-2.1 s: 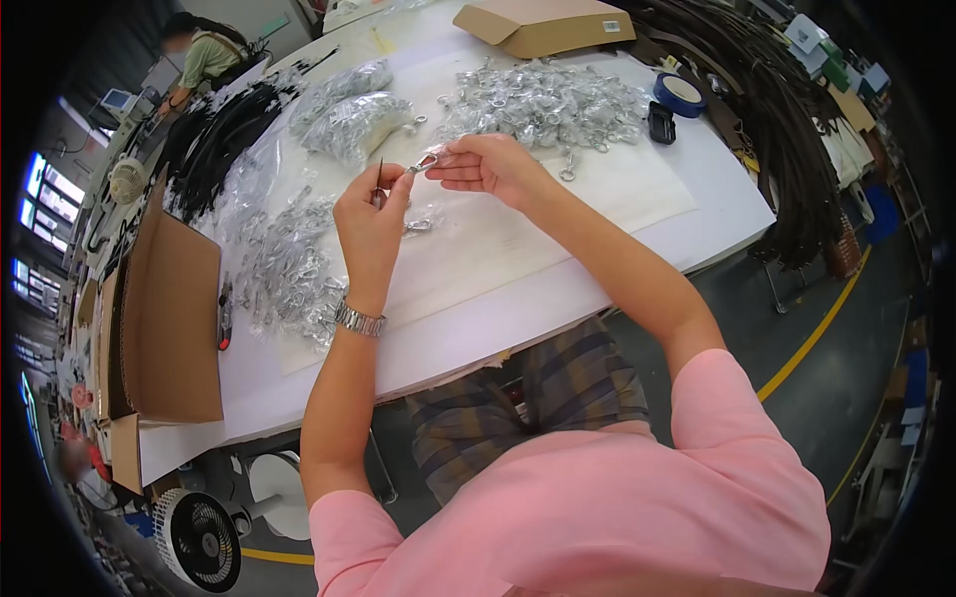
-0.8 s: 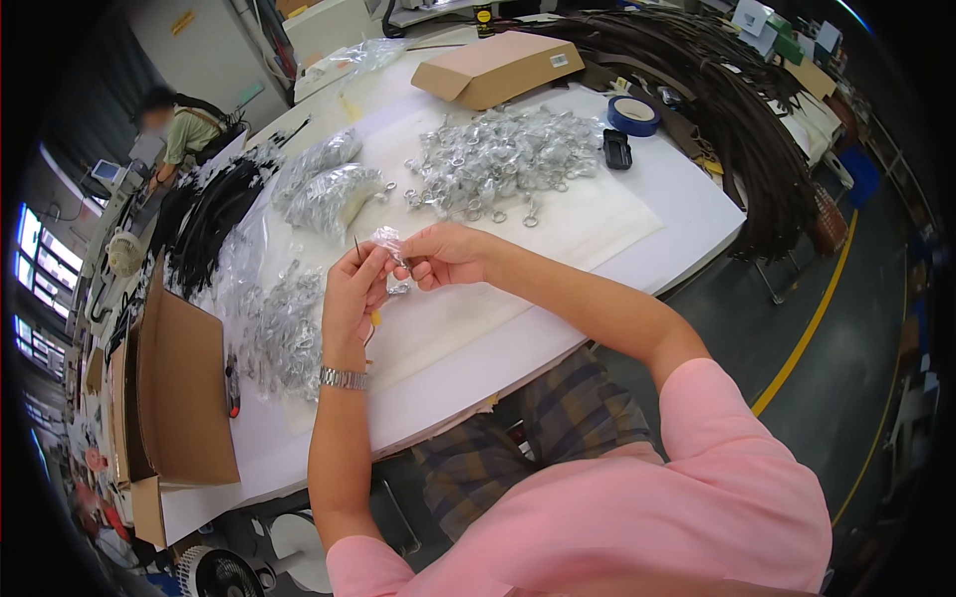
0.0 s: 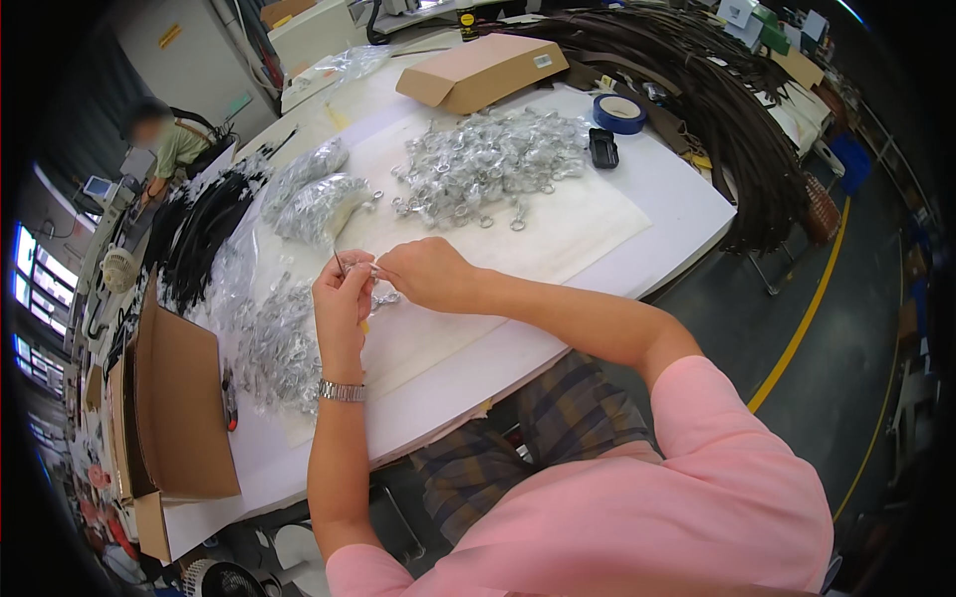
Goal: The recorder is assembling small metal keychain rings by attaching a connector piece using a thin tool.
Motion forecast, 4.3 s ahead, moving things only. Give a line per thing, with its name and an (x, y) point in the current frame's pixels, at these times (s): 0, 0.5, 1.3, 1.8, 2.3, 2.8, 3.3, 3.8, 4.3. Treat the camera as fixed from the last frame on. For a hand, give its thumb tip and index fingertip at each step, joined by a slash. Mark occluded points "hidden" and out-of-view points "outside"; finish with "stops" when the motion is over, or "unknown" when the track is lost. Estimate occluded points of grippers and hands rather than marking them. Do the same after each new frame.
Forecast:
thin pointed tool with yellow handle: (345, 275) (356, 292) (377, 294) (320, 282) (323, 284) (348, 263) (350, 271) (351, 314) (353, 271)
metal ring clasp in clear sleeve: (387, 300) (387, 300) (387, 300) (387, 300) (383, 298) (383, 273) (385, 280) (382, 273) (393, 280)
left hand: (366, 266)/(366, 261) (356, 265)/(374, 260) (377, 265)/(392, 258) (322, 258)/(330, 246) (324, 258)/(333, 251) (368, 256)/(372, 258) (366, 258)/(368, 283) (358, 259)/(368, 268) (374, 259)/(371, 274)
right hand: (385, 277)/(395, 276) (385, 260)/(394, 267) (397, 267)/(398, 266) (430, 189)/(422, 174) (402, 291)/(403, 282) (386, 255)/(384, 267) (383, 270)/(388, 281) (388, 279)/(394, 288) (380, 283)/(387, 295)

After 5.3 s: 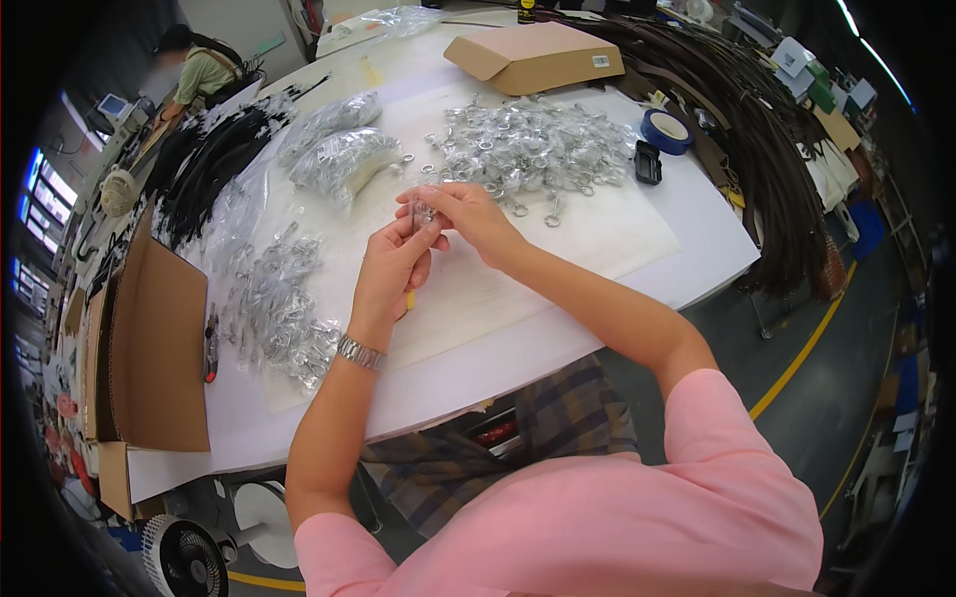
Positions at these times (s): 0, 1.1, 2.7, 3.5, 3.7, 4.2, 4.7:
thin pointed tool with yellow handle: (411, 254) (374, 222) (371, 244) (348, 245) (363, 256) (384, 272) (395, 242)
metal ring clasp in clear sleeve: (423, 215) (397, 207) (401, 228) (388, 224) (384, 227) (404, 225) (405, 219)
left hand: (429, 218)/(441, 227) (404, 210)/(412, 212) (401, 221)/(408, 227) (365, 212)/(376, 204) (377, 219)/(391, 208) (405, 235)/(425, 214) (397, 222)/(412, 209)
right hand: (423, 187)/(404, 202) (451, 172)/(437, 183) (410, 230)/(409, 248) (414, 230)/(418, 239) (412, 230)/(417, 246) (414, 220)/(421, 235) (418, 222)/(418, 240)

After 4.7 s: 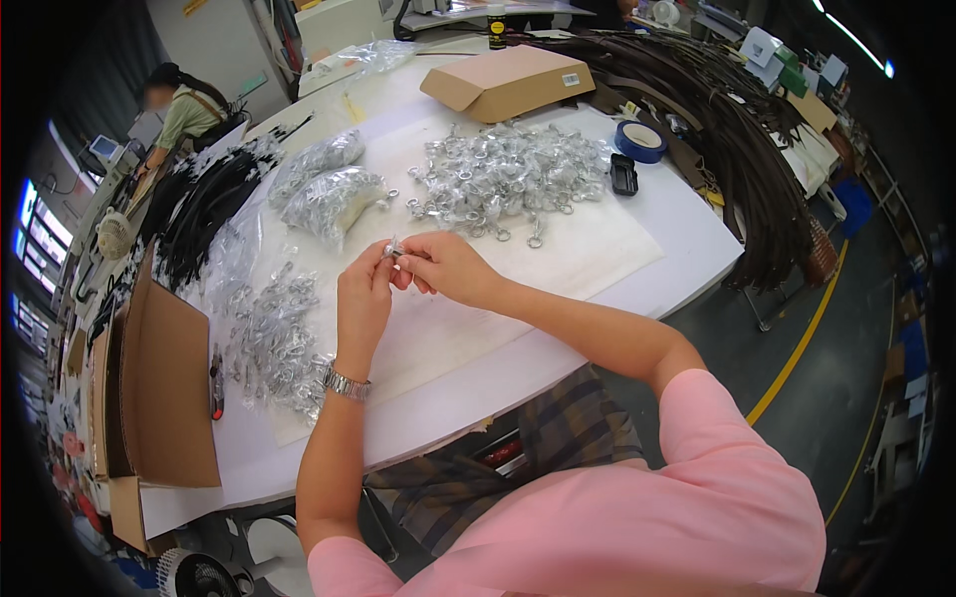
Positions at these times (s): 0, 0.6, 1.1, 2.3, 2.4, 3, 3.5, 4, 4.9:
thin pointed tool with yellow handle: (387, 275) (229, 262) (254, 249) (318, 247) (340, 254) (354, 259) (353, 261) (365, 266) (382, 264)
metal ring clasp in clear sleeve: hidden hidden hidden (349, 246) (365, 252) (390, 261) (399, 258) (409, 272) (425, 281)
left hand: (388, 255)/(400, 242) (230, 248)/(241, 233) (256, 242)/(269, 229) (332, 239)/(342, 240) (356, 246)/(363, 250) (377, 246)/(376, 275) (379, 250)/(380, 273) (397, 262)/(396, 274) (399, 257)/(394, 273)
right hand: (407, 254)/(409, 271) (333, 285)/(322, 265) (337, 329)/(336, 323) (349, 255)/(357, 278) (366, 259)/(371, 282) (397, 265)/(415, 282) (401, 248)/(430, 262) (415, 277)/(425, 281) (413, 274)/(416, 285)

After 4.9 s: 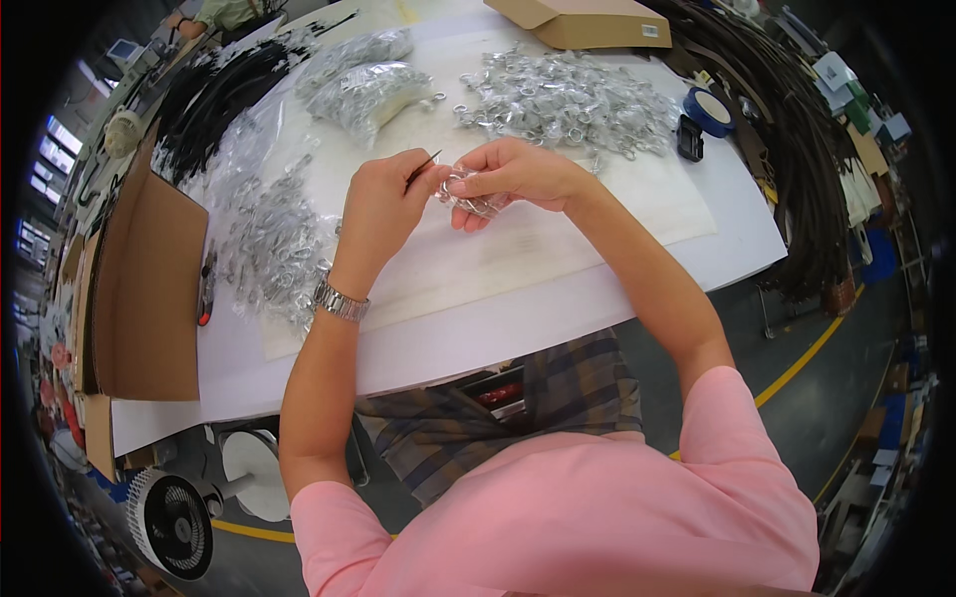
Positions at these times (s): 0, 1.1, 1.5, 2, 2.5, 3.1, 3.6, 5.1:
thin pointed tool with yellow handle: (420, 169) (417, 178) (404, 172) (396, 170) (395, 173) (402, 177) (399, 170) (406, 166)
metal ring clasp in clear sleeve: (466, 196) (457, 159) (445, 157) (449, 146) (448, 153) (455, 159) (454, 156) (455, 171)
left hand: (442, 164)/(432, 181) (459, 168)/(464, 173) (446, 162)/(453, 162) (432, 151)/(440, 147) (433, 157)/(433, 160) (446, 163)/(442, 177) (443, 162)/(440, 182) (446, 158)/(447, 165)
right hand: (456, 185)/(454, 199) (473, 125)/(450, 137) (493, 116)/(471, 121) (487, 115)/(466, 119) (474, 127)/(457, 130) (478, 134)/(464, 135) (491, 124)/(474, 132) (457, 169)/(441, 164)

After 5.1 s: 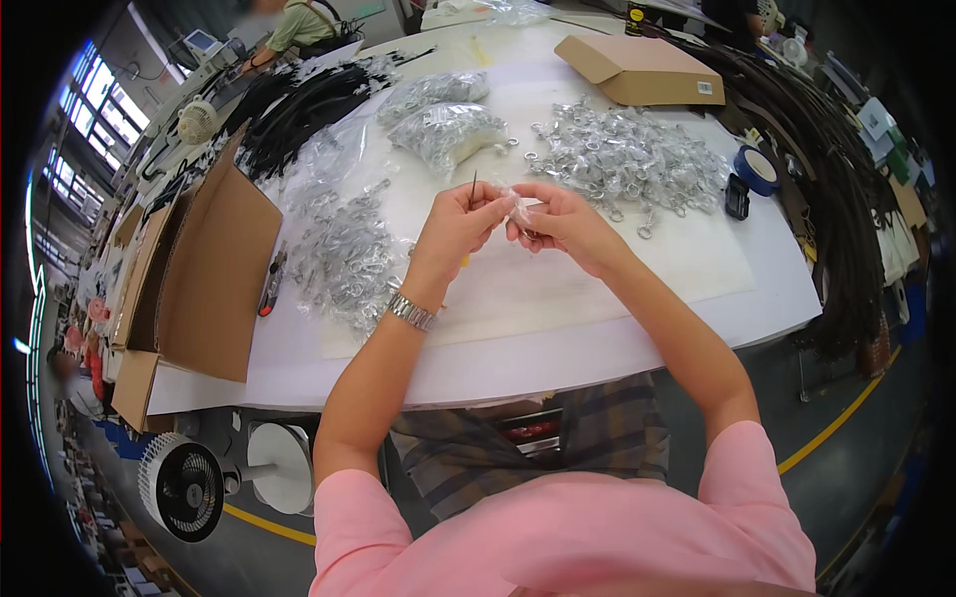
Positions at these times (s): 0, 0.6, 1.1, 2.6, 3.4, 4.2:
thin pointed tool with yellow handle: (472, 201) (464, 209) (447, 215) hidden (420, 174) (399, 168)
metal ring clasp in clear sleeve: (515, 210) (496, 200) (486, 202) (496, 191) hidden hidden
left hand: (508, 198)/(509, 205) (497, 193)/(500, 194) (467, 192)/(473, 191) (494, 197)/(506, 194) (430, 162)/(446, 164) (409, 155)/(426, 155)
right hand: (517, 209)/(502, 203) (517, 202)/(507, 217) (506, 209)/(499, 222) (506, 203)/(498, 209) (447, 263)/(448, 251) (451, 195)/(446, 192)

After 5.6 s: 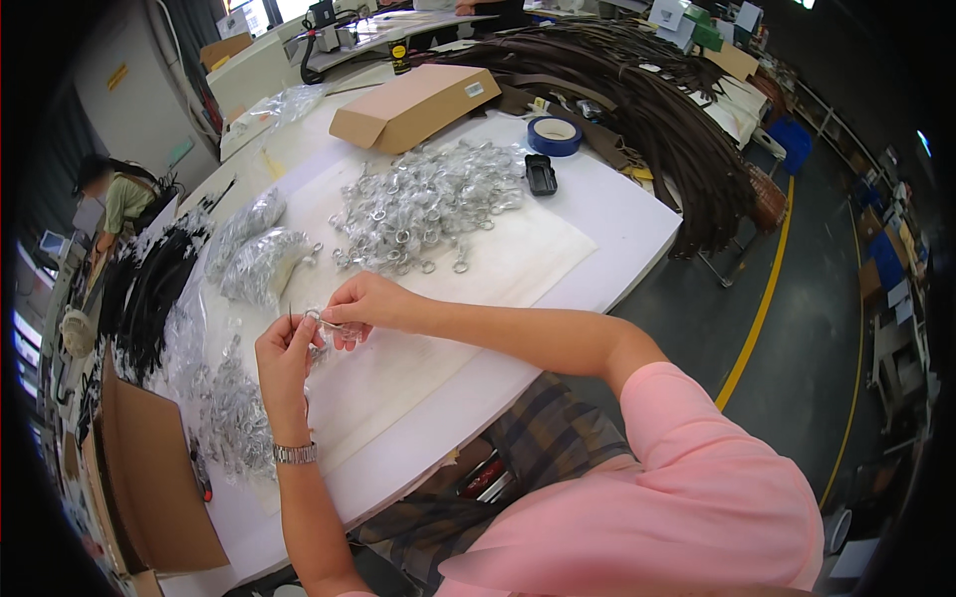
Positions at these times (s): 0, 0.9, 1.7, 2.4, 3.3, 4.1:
thin pointed tool with yellow handle: (291, 328) (298, 333) (297, 330) (296, 334) (326, 336) (316, 329)
metal ring clasp in clear sleeve: (326, 324) (330, 325) (335, 326) (341, 335) (333, 314) (335, 302)
left hand: (310, 317)/(317, 326) (314, 314)/(315, 347) (317, 313)/(322, 328) (315, 313)/(320, 325) (342, 313)/(348, 302) (337, 314)/(344, 315)
right hand: (324, 314)/(333, 332) (330, 324)/(337, 335) (333, 327)/(345, 337) (335, 338)/(345, 352) (328, 286)/(325, 305) (342, 272)/(331, 283)

